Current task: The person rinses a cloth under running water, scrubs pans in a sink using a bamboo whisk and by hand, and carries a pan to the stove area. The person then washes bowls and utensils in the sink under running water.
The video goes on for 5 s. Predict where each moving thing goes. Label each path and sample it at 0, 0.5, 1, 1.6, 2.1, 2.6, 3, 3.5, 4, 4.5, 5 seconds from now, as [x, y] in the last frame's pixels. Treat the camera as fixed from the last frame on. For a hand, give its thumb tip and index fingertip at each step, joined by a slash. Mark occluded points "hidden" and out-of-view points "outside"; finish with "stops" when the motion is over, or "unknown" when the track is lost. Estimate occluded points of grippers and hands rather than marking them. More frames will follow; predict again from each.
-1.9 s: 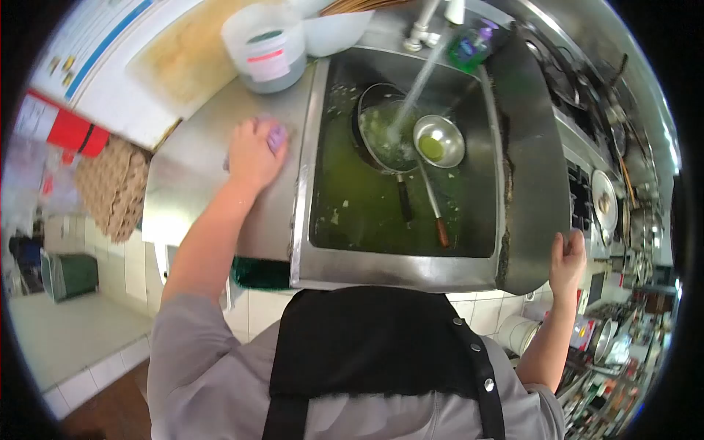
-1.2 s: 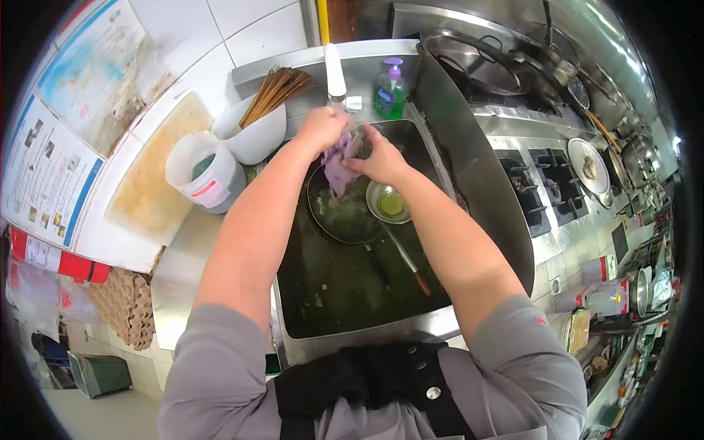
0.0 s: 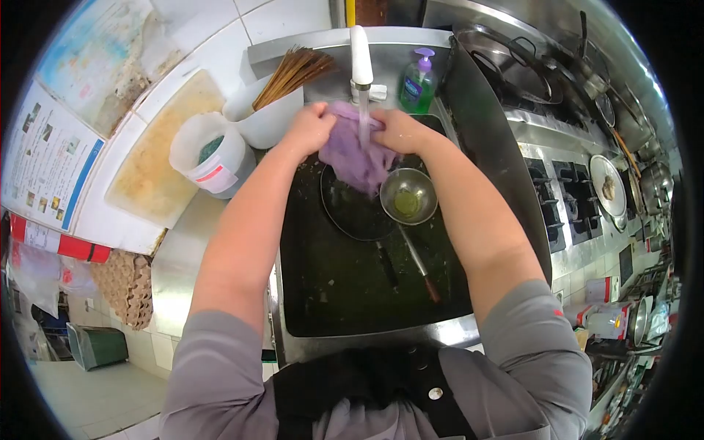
purple cloth: [355, 148] [358, 144] [355, 148] [345, 121] [359, 157] [353, 153] [365, 145] [345, 147] [368, 137] [358, 140] [371, 155]
left hand: [336, 119]/[335, 115] [342, 100]/[342, 102] [340, 101]/[341, 103] [315, 98]/[325, 103] [353, 122]/[369, 125] [344, 143]/[323, 116] [379, 137]/[377, 138] [362, 134]/[366, 139] [364, 140]/[360, 126] [365, 125]/[370, 133] [373, 178]/[366, 172]
right hand: [370, 133]/[366, 129] [364, 143]/[361, 138] [382, 158]/[384, 151] [375, 135]/[374, 124] [355, 132]/[369, 121] [373, 141]/[371, 131] [372, 105]/[371, 101] [378, 141]/[366, 112] [364, 155]/[370, 147] [381, 145]/[365, 107] [378, 157]/[375, 144]

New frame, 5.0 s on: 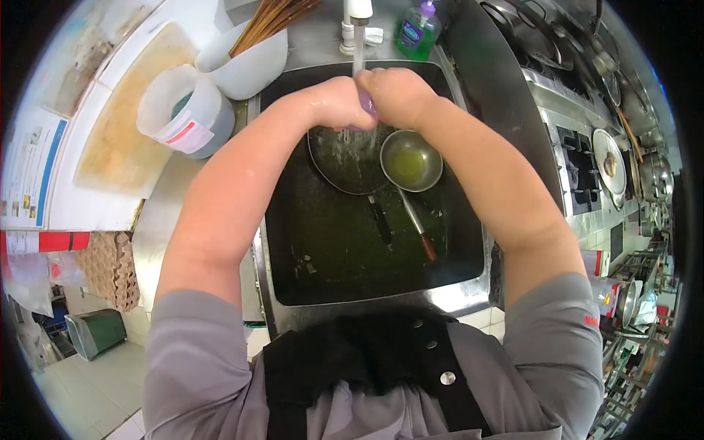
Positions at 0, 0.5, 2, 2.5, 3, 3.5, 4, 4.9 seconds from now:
purple cloth: [365, 101] [355, 159] [194, 252] stops
bamboo whisk brush: [266, 22] [266, 22] [266, 22] [266, 22] [277, 7] outside [462, 174] [465, 199]
left hand: [369, 126]/[360, 119] [339, 158]/[339, 153] [200, 84]/[192, 83] [183, 86]/[174, 91] [277, 25]/[257, 16] outside [386, 220]/[366, 224] [334, 215]/[331, 218]
right hand: [374, 102]/[370, 89] [335, 180]/[337, 171] [459, 286]/[461, 282] [458, 286]/[460, 281] [460, 285]/[463, 281] [452, 270]/[468, 246] [441, 241]/[454, 229] [455, 273]/[473, 247]

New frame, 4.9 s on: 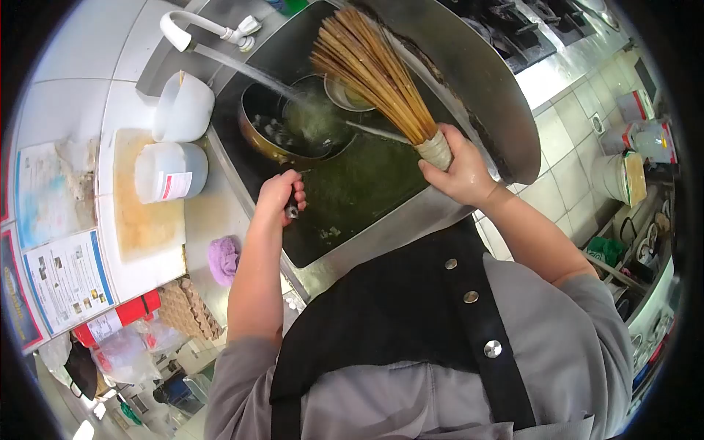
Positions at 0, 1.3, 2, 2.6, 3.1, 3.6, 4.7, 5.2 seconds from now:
bamboo whisk brush: [385, 88] [345, 52] [337, 122] [323, 114] [308, 126] [336, 119] [328, 130] [336, 132]
black frying pan: [298, 119] [207, 116] [309, 117] [306, 122] [300, 127] [304, 125] [311, 120] [312, 121]
left hand: [298, 174]/[297, 178] [242, 188]/[242, 195] [327, 168]/[331, 180] [334, 172]/[340, 183] [330, 173]/[334, 184] [332, 178]/[333, 189] [338, 177]/[334, 184] [338, 178]/[333, 184]
right hand: [425, 164]/[435, 128] [407, 118]/[399, 64] [370, 122]/[353, 105] [338, 114]/[334, 105] [327, 125]/[323, 117] [361, 112]/[349, 105] [345, 137]/[327, 121] [352, 128]/[334, 127]

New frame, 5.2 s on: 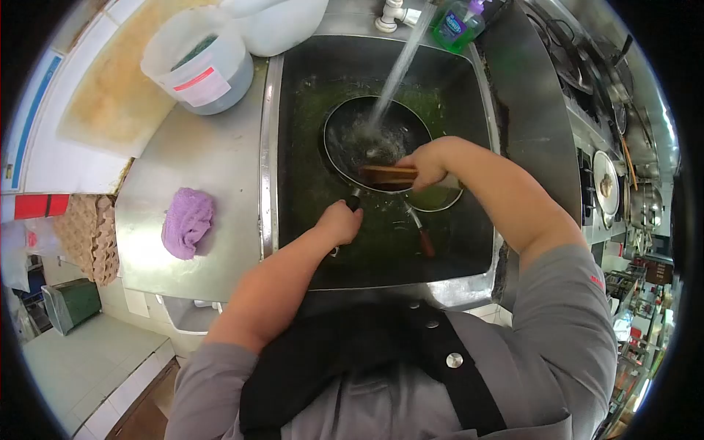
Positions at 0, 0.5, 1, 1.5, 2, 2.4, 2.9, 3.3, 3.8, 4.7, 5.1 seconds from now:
bamboo whisk brush: [396, 175] [370, 134] [381, 149] [414, 146] [416, 149] [410, 149] [385, 173] [371, 151] [396, 143] [388, 178] [399, 179]
left hand: [359, 211]/[344, 210] [358, 212]/[341, 212] [360, 213]/[345, 210] [359, 211]/[343, 209] [359, 211]/[345, 209] [359, 212]/[346, 211] [359, 216]/[346, 212] [353, 222]/[348, 209] [357, 217]/[348, 211] [358, 222]/[345, 225] [351, 233]/[342, 225]
right hand: [419, 188]/[395, 168] [352, 141]/[356, 135] [396, 169]/[384, 143] [426, 174]/[426, 139] [425, 176]/[427, 140] [429, 175]/[414, 142] [414, 192]/[396, 162] [371, 171]/[366, 147] [409, 171]/[398, 147] [411, 189]/[394, 171] [421, 192]/[400, 171]

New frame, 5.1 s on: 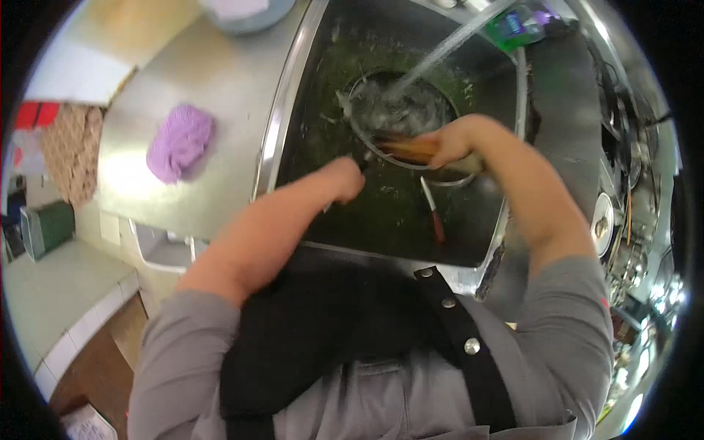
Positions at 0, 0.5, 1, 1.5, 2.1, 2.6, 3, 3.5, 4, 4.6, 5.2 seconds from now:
bamboo whisk brush: [416, 150] [442, 147] [425, 140] [419, 132] [409, 129] [411, 64] [407, 66] [426, 123] outside outside outside
black frying pan: [401, 121] [403, 118] [407, 117] [416, 111] [390, 63] [425, 82] [445, 96] [426, 92] [405, 105] [415, 102] [460, 103]
left hand: [351, 192]/[343, 182] [349, 182]/[341, 182] [365, 177]/[343, 185] [396, 140]/[386, 165] [349, 117]/[318, 124] [385, 166]/[366, 164] [394, 177]/[384, 177] [380, 163]/[369, 163] [381, 176]/[368, 181] [379, 174]/[364, 180] [400, 166]/[391, 166]
right hand: [436, 169]/[418, 142] [452, 164]/[439, 139] [445, 159]/[435, 129] [455, 188]/[479, 158] [454, 218]/[485, 186] [488, 164]/[504, 122] [490, 157]/[490, 106] [517, 204]/[502, 163] outside outside [392, 49]/[402, 46]

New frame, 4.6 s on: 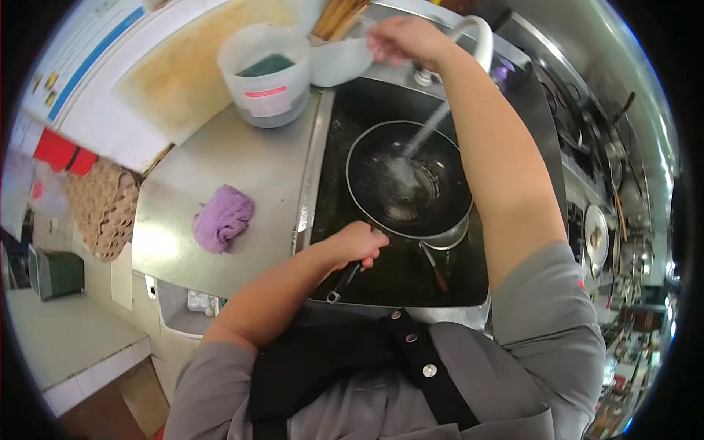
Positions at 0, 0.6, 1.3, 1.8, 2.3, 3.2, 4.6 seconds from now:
black frying pan: [409, 179] [443, 174] [451, 173] [438, 172] [443, 185] [431, 175] [395, 180]
left hand: [388, 241]/[378, 247] [404, 232]/[397, 233] [404, 226]/[399, 229] [391, 228]/[386, 228] [392, 243]/[387, 243] [383, 230]/[376, 228] [355, 248]/[344, 254]
right hand: [373, 34]/[371, 42] [388, 137]/[395, 132] [398, 122]/[397, 122] [410, 137]/[414, 137] [390, 145]/[391, 145] [422, 143]/[422, 136] [370, 171]/[370, 166]

